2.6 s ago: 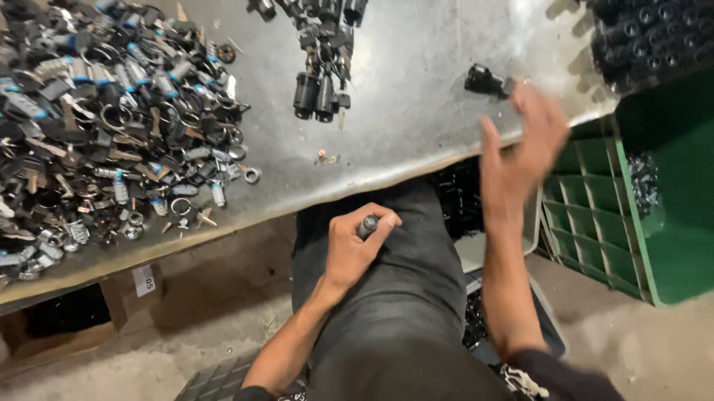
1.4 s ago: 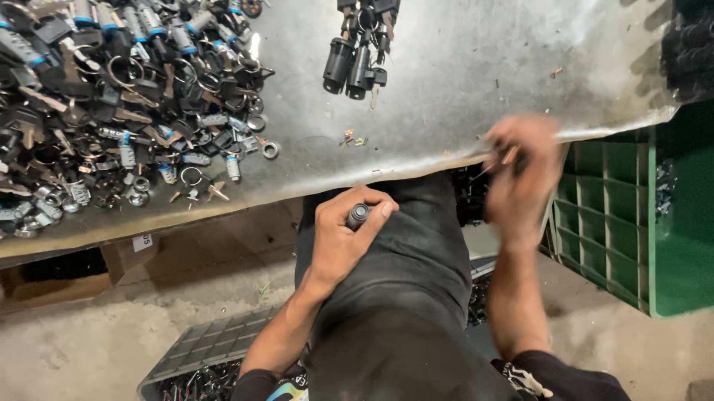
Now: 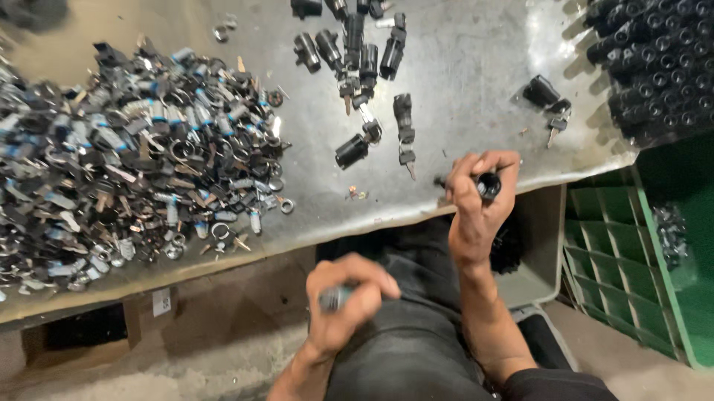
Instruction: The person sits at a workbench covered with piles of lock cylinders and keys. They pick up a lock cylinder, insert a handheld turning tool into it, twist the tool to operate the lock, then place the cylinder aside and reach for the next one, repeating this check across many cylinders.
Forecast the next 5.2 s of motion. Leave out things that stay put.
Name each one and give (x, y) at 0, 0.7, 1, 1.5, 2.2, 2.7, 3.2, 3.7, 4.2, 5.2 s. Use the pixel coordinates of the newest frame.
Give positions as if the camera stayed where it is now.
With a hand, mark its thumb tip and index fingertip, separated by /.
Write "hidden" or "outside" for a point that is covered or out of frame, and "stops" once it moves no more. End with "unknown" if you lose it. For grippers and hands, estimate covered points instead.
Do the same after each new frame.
grey and teal handheld turning tool: (334, 299) (343, 359) (349, 396) (384, 284) (414, 390) (296, 385) (332, 312) (323, 285) (328, 288) (333, 281)
black lock cylinder with keys: (485, 186) (423, 253) (439, 238) (443, 266) (468, 381) (437, 342) (397, 300) (386, 286) (390, 291) (396, 308)
left hand: (377, 286)/(389, 285) outside (422, 396)/(424, 374) (426, 287)/(416, 266) (435, 373)/(431, 367) (254, 365)/(281, 367) (291, 328)/(351, 313) (290, 294)/(352, 291) (297, 297)/(352, 295) (308, 275)/(355, 288)
right hand: (459, 178)/(476, 166) (404, 267)/(404, 234) (430, 253)/(423, 228) (445, 285)/(426, 251) outside/(445, 365) (426, 351)/(414, 324) (392, 314)/(383, 283) (386, 301)/(370, 274) (387, 305)/(374, 279) (391, 311)/(382, 295)

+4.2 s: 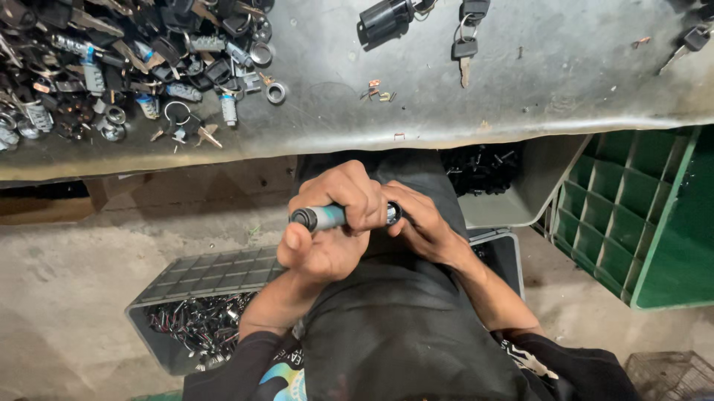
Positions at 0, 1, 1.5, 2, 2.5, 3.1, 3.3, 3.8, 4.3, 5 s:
grey and teal handheld turning tool: (328, 217) (334, 205) (337, 215) (347, 202) (360, 178) (322, 187) (284, 234) (363, 234) (359, 229) (358, 210)
black lock cylinder with keys: (392, 213) (391, 227) (393, 231) (391, 216) (381, 218) (394, 204) (411, 226) (426, 232) stops
left hand: (287, 231)/(355, 225) (304, 197)/(358, 215) (305, 210)/(359, 223) (325, 197)/(362, 211) (344, 152)/(369, 183) (261, 189)/(336, 188) (211, 239)/(317, 225) (320, 263)/(391, 246) (320, 242)/(381, 240) (319, 218)/(377, 224)
right hand: (385, 227)/(376, 194) (386, 231)/(378, 211) (390, 237)/(377, 216) (389, 219)/(380, 192) (380, 229)/(368, 200) (392, 220)/(379, 190) (412, 245)/(393, 214) (412, 242)/(406, 231) (416, 244)/(408, 225) (421, 249)/(408, 226)

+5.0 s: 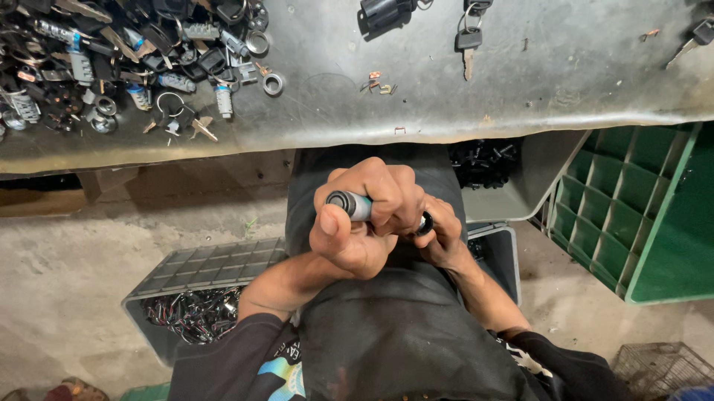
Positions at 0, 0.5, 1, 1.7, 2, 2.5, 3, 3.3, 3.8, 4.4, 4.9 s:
grey and teal handheld turning tool: (357, 207) (367, 206) (370, 174) (371, 197) (378, 199) (387, 193) (293, 256) (193, 312) (321, 133) (249, 121) outside
black lock cylinder with keys: (424, 223) (422, 231) (421, 238) (429, 254) (430, 256) (422, 229) (409, 183) (394, 135) (381, 84) (384, 44) (404, 85)
left hand: (317, 216)/(377, 221) (342, 216)/(393, 222) (358, 184)/(397, 201) (343, 208)/(400, 221) (356, 207)/(400, 225) (384, 194)/(405, 229) (263, 283)/(341, 251) (198, 321)/(228, 278) (353, 131)/(329, 105) (291, 109)/(285, 93) outside
right hand: (420, 245)/(407, 222) (418, 231)/(411, 211) (422, 261)/(405, 226) (434, 269)/(418, 240) (431, 264)/(422, 238) (419, 269)/(415, 246) (411, 244)/(398, 205) (403, 162)/(368, 102) (390, 102)/(369, 43) (406, 50)/outside (414, 92)/(390, 44)

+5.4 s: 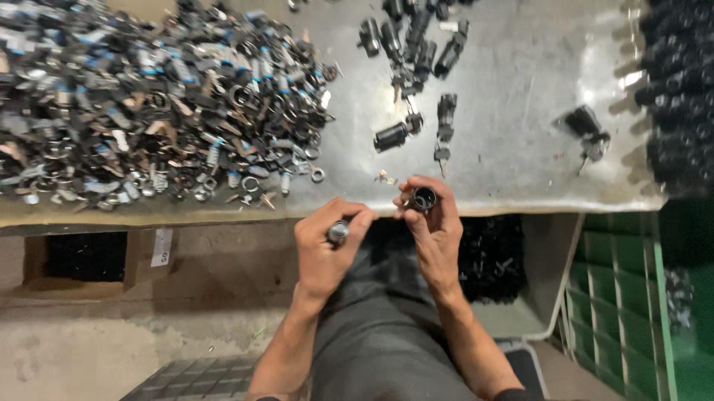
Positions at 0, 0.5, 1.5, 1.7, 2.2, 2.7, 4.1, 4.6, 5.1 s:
grey and teal handheld turning tool: (338, 232) (407, 214) (380, 160) (373, 163) (369, 180) (369, 179) (374, 182) (373, 179) (372, 174)
black lock cylinder with keys: (422, 199) (464, 226) hidden hidden hidden hidden hidden hidden hidden
left hand: (366, 211)/(364, 211) (418, 209)/(426, 189) (389, 162)/(394, 121) (374, 175)/(382, 128) (374, 186)/(381, 160) (376, 182)/(383, 158) (381, 184)/(385, 159) (384, 187)/(385, 160) (385, 181)/(384, 159)
right hand: (407, 210)/(415, 180) (443, 226)/(468, 205) (432, 163)/(458, 125) (416, 150)/(426, 106) unknown

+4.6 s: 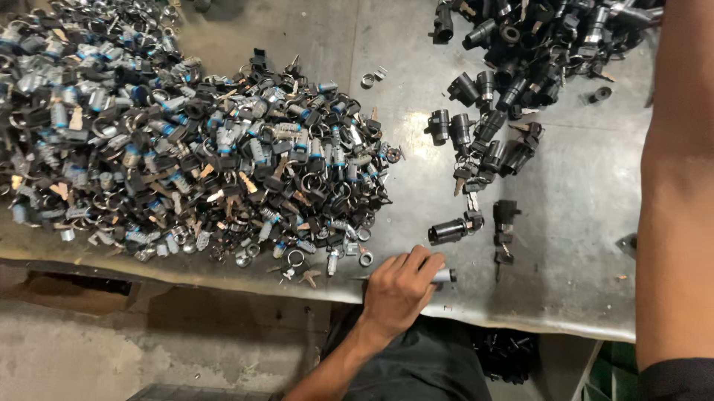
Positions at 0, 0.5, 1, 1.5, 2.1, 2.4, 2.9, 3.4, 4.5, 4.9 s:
grey and teal handheld turning tool: (422, 276) (421, 269) (421, 268) (419, 268) (411, 307) (400, 353) outside (411, 400) (388, 393) (387, 389)
black lock cylinder with keys: (505, 218) (505, 218) (499, 208) (533, 219) (496, 340) (465, 353) (441, 389) outside outside outside
left hand: (431, 285)/(439, 261) (433, 277)/(438, 259) (433, 277)/(440, 260) (432, 276)/(439, 258) (430, 299)/(437, 287) (435, 349)/(435, 339) outside outside outside outside/(407, 400)
right hand: (651, 37)/(670, 2) outside (486, 243)/(480, 205) (523, 239)/(544, 196) (500, 354)/(485, 313) (464, 364)/(457, 329) (431, 394)/(431, 366) outside/(424, 396) outside/(420, 388) outside/(418, 387)

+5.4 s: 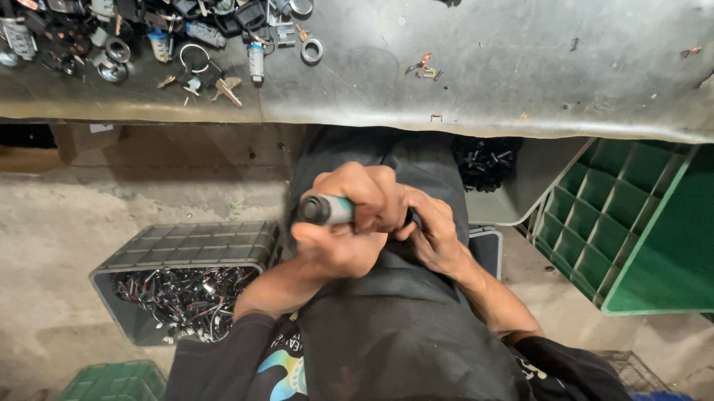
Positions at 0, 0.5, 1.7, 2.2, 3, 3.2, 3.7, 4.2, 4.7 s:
grey and teal handheld turning tool: (332, 209) (337, 189) (380, 202) (348, 225) (382, 207) (336, 223) (318, 247) (323, 242) (311, 238)
black lock cylinder with keys: (408, 216) (413, 233) hidden hidden hidden hidden (432, 236) stops
left hand: (295, 233)/(365, 217) (294, 197)/(366, 216) (379, 208)/(399, 239) (314, 241)/(362, 253) (384, 222)/(392, 245) (303, 231)/(348, 254) (293, 282)/(336, 279) (306, 275)/(331, 286) (286, 252)/(324, 268)
right hand: (393, 225)/(395, 201) (418, 250)/(397, 226) (417, 257)/(419, 235) (423, 260)/(426, 239) (421, 261)/(425, 236) (425, 265)/(428, 234) (418, 255)/(421, 222) (420, 250)/(414, 215) (409, 250)/(413, 220)

